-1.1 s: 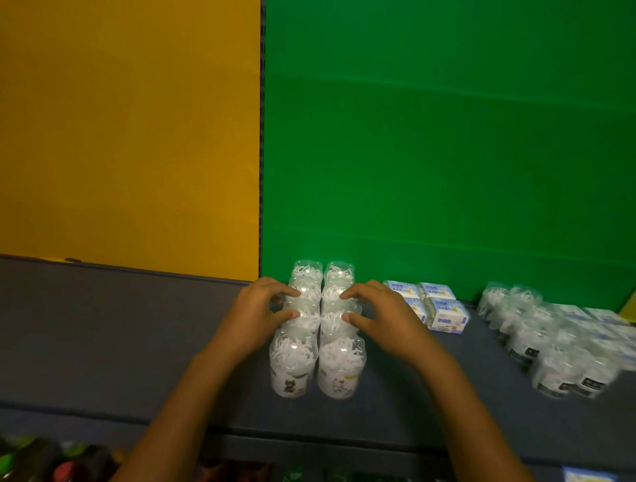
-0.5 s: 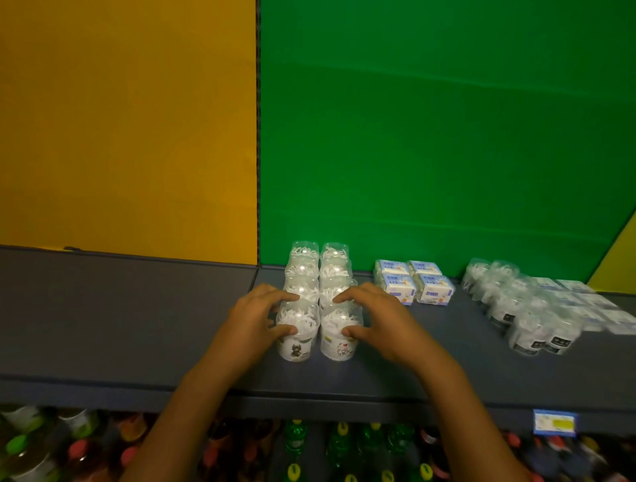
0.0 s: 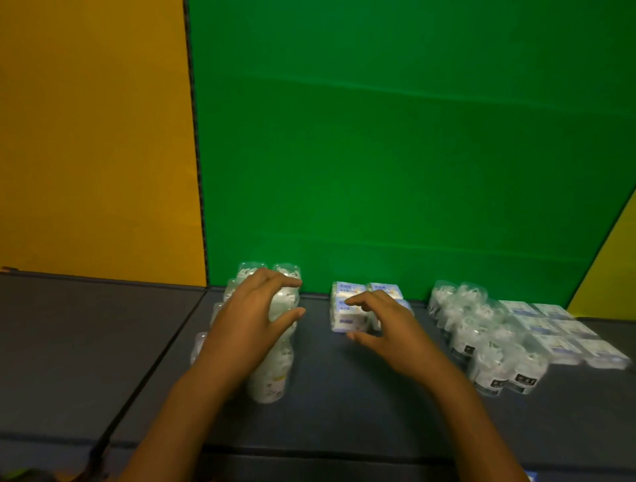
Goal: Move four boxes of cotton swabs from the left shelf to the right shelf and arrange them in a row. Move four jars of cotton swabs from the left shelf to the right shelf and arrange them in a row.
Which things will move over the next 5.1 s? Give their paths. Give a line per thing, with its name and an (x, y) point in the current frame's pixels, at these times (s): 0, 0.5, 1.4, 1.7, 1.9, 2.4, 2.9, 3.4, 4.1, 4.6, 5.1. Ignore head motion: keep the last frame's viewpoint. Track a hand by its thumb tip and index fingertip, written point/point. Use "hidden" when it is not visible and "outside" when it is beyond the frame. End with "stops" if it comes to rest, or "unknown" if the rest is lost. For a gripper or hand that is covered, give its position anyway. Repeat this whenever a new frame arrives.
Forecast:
left hand: (305, 310)/(301, 280) (359, 327)/(337, 285) (358, 323)/(343, 287) (356, 322)/(340, 286) (354, 323)/(334, 285) (352, 316)/(320, 281) (473, 342)/(469, 324) (509, 375)/(512, 351) (486, 326)/(484, 313) (477, 318)/(471, 309) (459, 305)/(452, 294)
right hand: (347, 332)/(345, 304) (389, 325)/(391, 288) (383, 322)/(387, 280) (381, 325)/(389, 285) (380, 323)/(389, 287) (386, 314)/(402, 277) (519, 332)/(517, 318) (553, 373)/(542, 354) (533, 330)/(523, 319) (522, 321)/(517, 312) (506, 306)/(501, 302)

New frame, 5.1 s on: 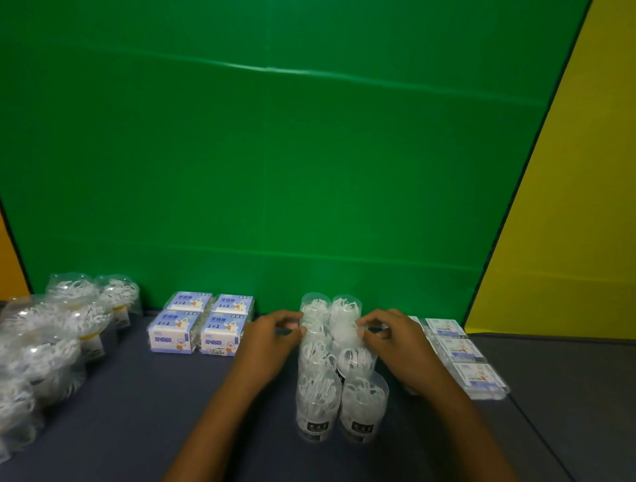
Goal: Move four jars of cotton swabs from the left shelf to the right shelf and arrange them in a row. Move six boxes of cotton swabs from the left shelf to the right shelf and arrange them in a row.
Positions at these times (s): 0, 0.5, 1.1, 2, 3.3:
left hand: (303, 327)/(302, 313) (299, 312)/(301, 303) (364, 299)/(359, 277) (461, 394)/(406, 327) (467, 392)/(437, 325)
right hand: (360, 327)/(357, 322) (354, 308)/(351, 303) (418, 325)/(415, 311) (483, 402)/(464, 331) (482, 402)/(463, 330)

